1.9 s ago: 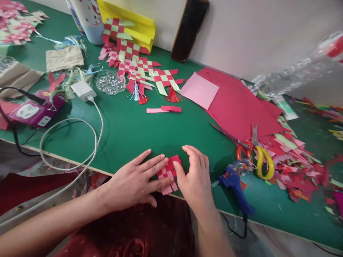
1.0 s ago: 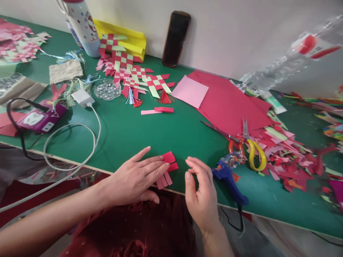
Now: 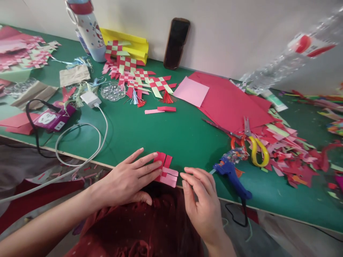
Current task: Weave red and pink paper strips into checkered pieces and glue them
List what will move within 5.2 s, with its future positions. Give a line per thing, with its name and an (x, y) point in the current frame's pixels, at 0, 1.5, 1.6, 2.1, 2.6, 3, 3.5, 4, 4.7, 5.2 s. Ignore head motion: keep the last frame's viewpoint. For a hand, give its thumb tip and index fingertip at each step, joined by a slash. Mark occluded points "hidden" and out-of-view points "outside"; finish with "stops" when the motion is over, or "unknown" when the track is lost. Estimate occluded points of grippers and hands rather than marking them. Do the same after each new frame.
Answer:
blue hot glue gun: (229, 170) (229, 170) (229, 170) (229, 170) (246, 175) (211, 178) (214, 163) (187, 147) (184, 145) (183, 152)
left hand: (154, 205)/(162, 172) (158, 203)/(166, 170) (158, 201)/(166, 170) (157, 201)/(166, 173) (157, 199)/(164, 174) (156, 196)/(165, 172) (157, 195)/(166, 170) (156, 195)/(167, 169) (156, 191)/(168, 169) (156, 188)/(168, 169)
right hand: (186, 182)/(180, 175) (173, 164)/(171, 162) (173, 166)/(170, 165) (228, 176)/(243, 165) (239, 178)/(252, 164) (209, 185)/(207, 170) (208, 172)/(206, 161) (178, 153)/(186, 135) (173, 153)/(183, 133) (173, 159)/(181, 137)

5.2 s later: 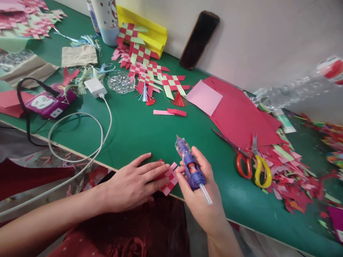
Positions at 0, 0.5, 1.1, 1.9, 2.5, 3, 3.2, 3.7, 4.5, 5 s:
blue hot glue gun: (190, 164) (203, 173) (205, 193) (199, 191) (198, 192) stops
left hand: (156, 198)/(171, 179) (156, 191)/(167, 183) (156, 189)/(163, 184) stops
right hand: (179, 170)/(190, 148) (198, 182)/(203, 160) (207, 201)/(203, 177) (201, 197)/(201, 173) stops

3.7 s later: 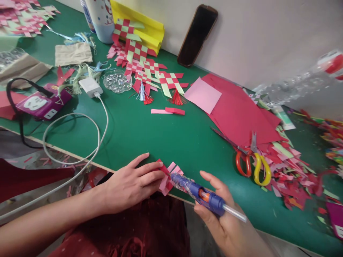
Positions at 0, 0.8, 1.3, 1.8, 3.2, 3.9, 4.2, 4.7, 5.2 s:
blue hot glue gun: (196, 191) (193, 190) (195, 190) hidden (226, 177) stops
left hand: (154, 190)/(162, 184) (155, 190)/(162, 184) (154, 189)/(162, 182) (153, 189)/(167, 180) (154, 186)/(166, 179) (153, 187)/(166, 179) (153, 188)/(166, 179) (155, 191)/(168, 181) (159, 203)/(170, 178)

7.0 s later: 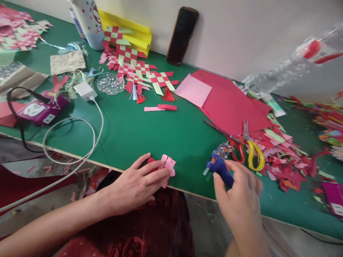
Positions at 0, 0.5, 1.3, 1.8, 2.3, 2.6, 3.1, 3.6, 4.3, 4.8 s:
blue hot glue gun: (220, 166) (233, 166) (204, 180) (205, 178) (204, 177) (204, 176) (231, 163) (225, 171) stops
left hand: (158, 194)/(171, 177) (157, 191)/(169, 179) (159, 190)/(170, 179) (158, 187)/(168, 180) (158, 187)/(169, 180) (158, 187)/(168, 180) (159, 187)/(170, 175) (156, 186)/(170, 175) (157, 182)/(170, 174) (159, 185)/(170, 179)
right hand: (217, 173)/(222, 161) (231, 175)/(242, 156) (206, 186)/(202, 174) (205, 183)/(202, 172) (205, 183)/(203, 171) (205, 181)/(204, 171) (228, 177)/(231, 157) (192, 173)/(218, 153) (172, 158)/(185, 138) (187, 164)/(198, 143)

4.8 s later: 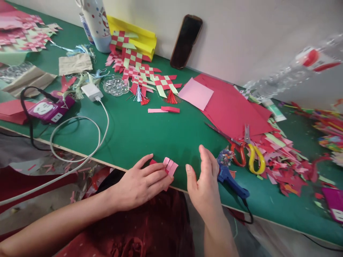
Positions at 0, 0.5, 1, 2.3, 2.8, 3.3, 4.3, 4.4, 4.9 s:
red and pink woven paper piece: (164, 171) (168, 181) (166, 180) (161, 183) (156, 191) (158, 188) (163, 173) (163, 171) (166, 168)
left hand: (161, 185)/(173, 179) (172, 172)/(169, 177) (174, 182)/(167, 161) (164, 162)/(156, 171) (166, 181)/(159, 183) (165, 174)/(158, 179) (151, 172)/(156, 156) (147, 166)/(153, 156) (151, 184)/(159, 168)
right hand: (190, 165)/(201, 145) (181, 188)/(178, 175) (179, 182)/(176, 187) (175, 180)/(172, 188) (169, 185)/(173, 191) (172, 175)/(172, 183) (171, 166)/(172, 174) (171, 163)/(173, 171) (185, 163)/(183, 158)

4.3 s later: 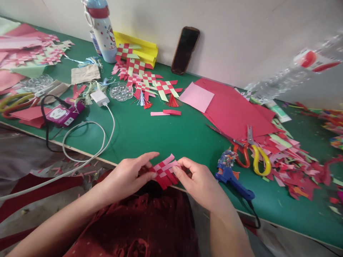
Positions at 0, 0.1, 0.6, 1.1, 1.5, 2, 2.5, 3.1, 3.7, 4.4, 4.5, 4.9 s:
red and pink woven paper piece: (165, 172) (166, 171) (168, 168) (167, 166) (164, 166) stops
left hand: (154, 171)/(159, 156) (150, 165)/(156, 156) (154, 183)/(162, 168) (157, 192)/(166, 173) (160, 203)/(167, 176) (156, 196)/(167, 176) (157, 194)/(167, 176) (158, 194)/(167, 176) (158, 194)/(167, 175) (158, 190)/(168, 175) stops
right hand: (173, 166)/(174, 173) (173, 163)/(175, 170) (186, 163)/(184, 158) (194, 173)/(193, 163) (180, 178)/(183, 170) (178, 177)/(177, 176) (180, 173)/(183, 167) (177, 163)/(177, 156) (175, 164)/(173, 163) (173, 160)/(171, 160) (173, 160)/(171, 160) (173, 159)/(172, 155)

